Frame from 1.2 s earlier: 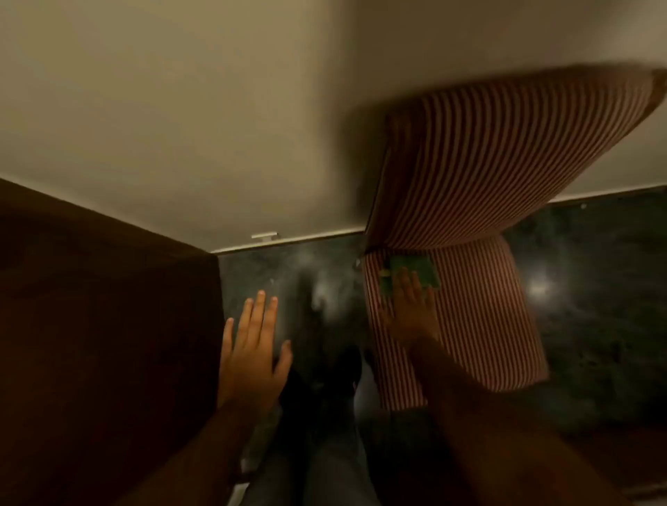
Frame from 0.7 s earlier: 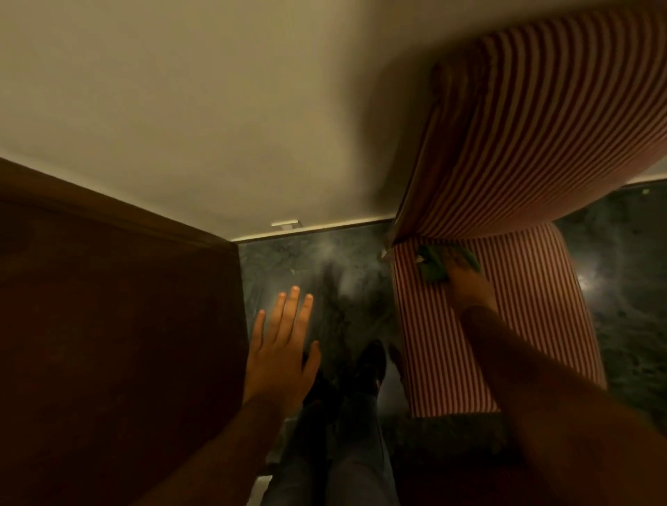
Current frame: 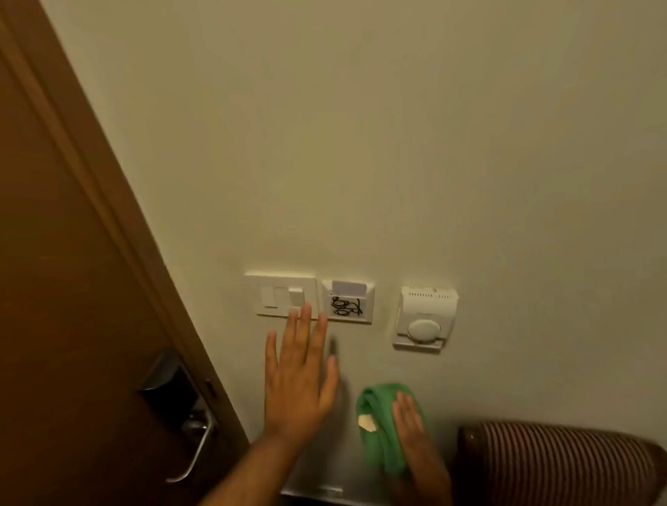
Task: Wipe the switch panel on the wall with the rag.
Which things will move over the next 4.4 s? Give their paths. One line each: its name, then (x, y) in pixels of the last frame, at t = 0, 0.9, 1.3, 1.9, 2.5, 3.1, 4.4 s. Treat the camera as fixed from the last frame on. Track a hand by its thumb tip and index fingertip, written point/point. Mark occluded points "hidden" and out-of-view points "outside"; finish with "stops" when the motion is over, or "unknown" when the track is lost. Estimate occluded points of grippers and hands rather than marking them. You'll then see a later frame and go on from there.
green cleaning rag: (388, 426) (349, 334) (331, 341) (322, 333) (350, 333) (344, 327) (319, 333)
left hand: (330, 357)/(314, 305) (311, 222)/(306, 177) (309, 222)/(303, 177) (307, 220)/(301, 177) stops
right hand: (410, 422)/(412, 389) (334, 344)/(342, 310) (320, 349)/(319, 318) (308, 343)/(310, 311) (331, 340)/(340, 310) (327, 332)/(333, 303) (307, 342)/(306, 314)

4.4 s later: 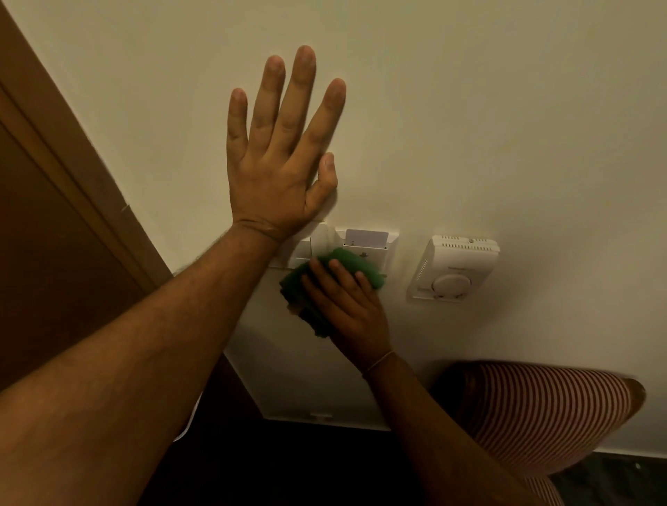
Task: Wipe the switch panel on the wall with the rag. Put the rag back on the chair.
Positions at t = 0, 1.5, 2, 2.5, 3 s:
green cleaning rag: (328, 288) (391, 255) (439, 281) outside (466, 502)
left hand: (319, 143)/(314, 74) (305, 168)/(303, 89) (332, 307)/(316, 245) (374, 467)/(373, 423) outside/(366, 472)
right hand: (314, 298)/(315, 268) (351, 273)/(377, 221) (407, 301)/(427, 247) outside/(455, 483) outside/(466, 479)

